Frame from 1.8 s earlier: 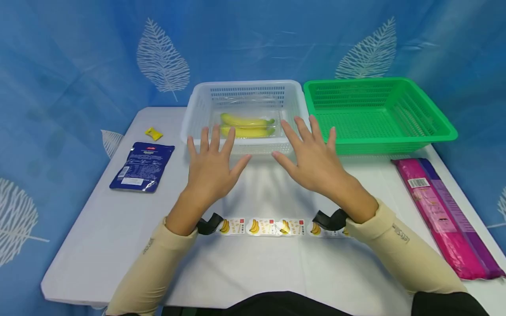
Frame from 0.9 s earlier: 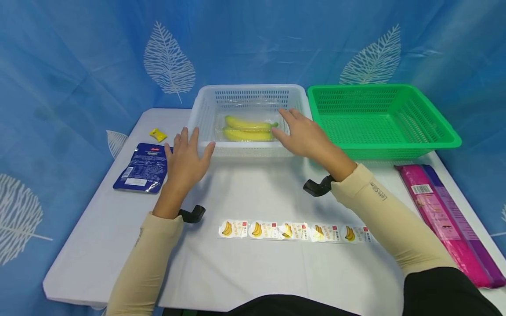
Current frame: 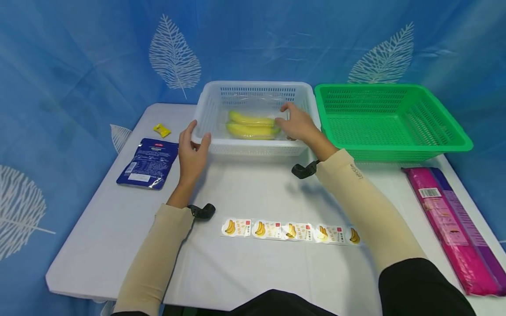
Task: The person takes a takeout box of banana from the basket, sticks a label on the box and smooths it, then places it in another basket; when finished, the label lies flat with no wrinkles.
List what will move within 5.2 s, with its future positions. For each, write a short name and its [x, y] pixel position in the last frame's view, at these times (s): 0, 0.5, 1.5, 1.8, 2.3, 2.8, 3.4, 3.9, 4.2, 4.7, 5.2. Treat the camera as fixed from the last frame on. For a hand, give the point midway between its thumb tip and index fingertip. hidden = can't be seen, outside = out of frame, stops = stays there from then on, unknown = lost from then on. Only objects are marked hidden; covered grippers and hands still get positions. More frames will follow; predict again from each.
clear plastic box of bananas: [253, 120] [250, 120] [251, 119] [252, 114] [269, 108] [283, 120] [284, 148] [289, 175] [289, 179] [289, 183] [289, 185]
right hand: [280, 113] [278, 117] [278, 113] [282, 107] [303, 99] [331, 116] [340, 149] [343, 178] [341, 184] [339, 187] [336, 185]

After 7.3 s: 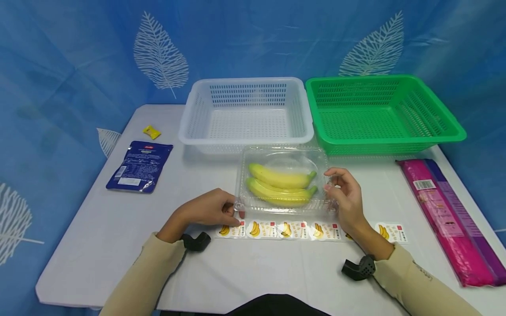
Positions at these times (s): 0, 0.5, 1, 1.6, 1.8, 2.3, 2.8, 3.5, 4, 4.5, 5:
white banana sticker label: [231, 231] [231, 231] [231, 231] [231, 231] [232, 231] [229, 229] [225, 221] [222, 208] [224, 184] [246, 177] [274, 172]
left hand: [239, 224] [236, 224] [239, 224] [237, 224] [237, 224] [234, 220] [226, 214] [208, 199] [212, 180] [247, 166] [278, 159]

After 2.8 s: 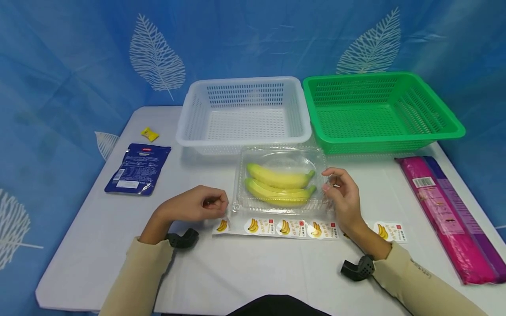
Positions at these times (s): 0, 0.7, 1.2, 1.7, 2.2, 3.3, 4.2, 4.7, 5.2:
white banana sticker label: [223, 223] [220, 210] [222, 186] [243, 178] [272, 172] [282, 171] [280, 170] stops
left hand: [224, 215] [206, 201] [209, 181] [244, 167] [276, 159] [285, 163] [274, 176] [240, 164] [234, 160]

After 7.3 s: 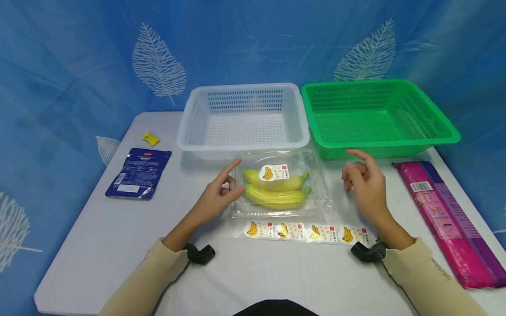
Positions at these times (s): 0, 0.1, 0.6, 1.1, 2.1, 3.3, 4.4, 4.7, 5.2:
clear plastic box of bananas: [278, 184] [278, 184] [278, 184] [278, 184] [298, 186] [329, 114] [365, 99] [368, 107] [364, 117]
white banana sticker label: [274, 172] [274, 172] [274, 172] [274, 173] [290, 174] [323, 99] [361, 86] [367, 95] [364, 108]
left hand: [244, 174] [244, 174] [244, 174] [243, 173] [252, 174] [291, 97] [338, 80] [345, 87] [346, 97]
right hand: [351, 157] [361, 153] [390, 139] stops

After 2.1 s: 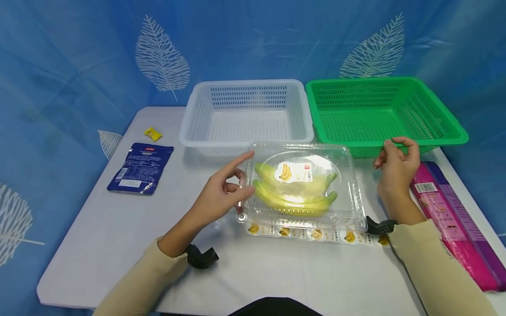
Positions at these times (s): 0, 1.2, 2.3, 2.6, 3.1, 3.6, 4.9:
clear plastic box of bananas: [301, 184] [335, 111] [372, 97] [374, 105] [370, 116] [374, 117] [373, 118]
white banana sticker label: [294, 172] [330, 96] [369, 83] [374, 92] [370, 106] [376, 108] [373, 110]
left hand: [255, 171] [297, 94] [344, 77] [352, 84] [352, 95] [359, 102] [336, 126]

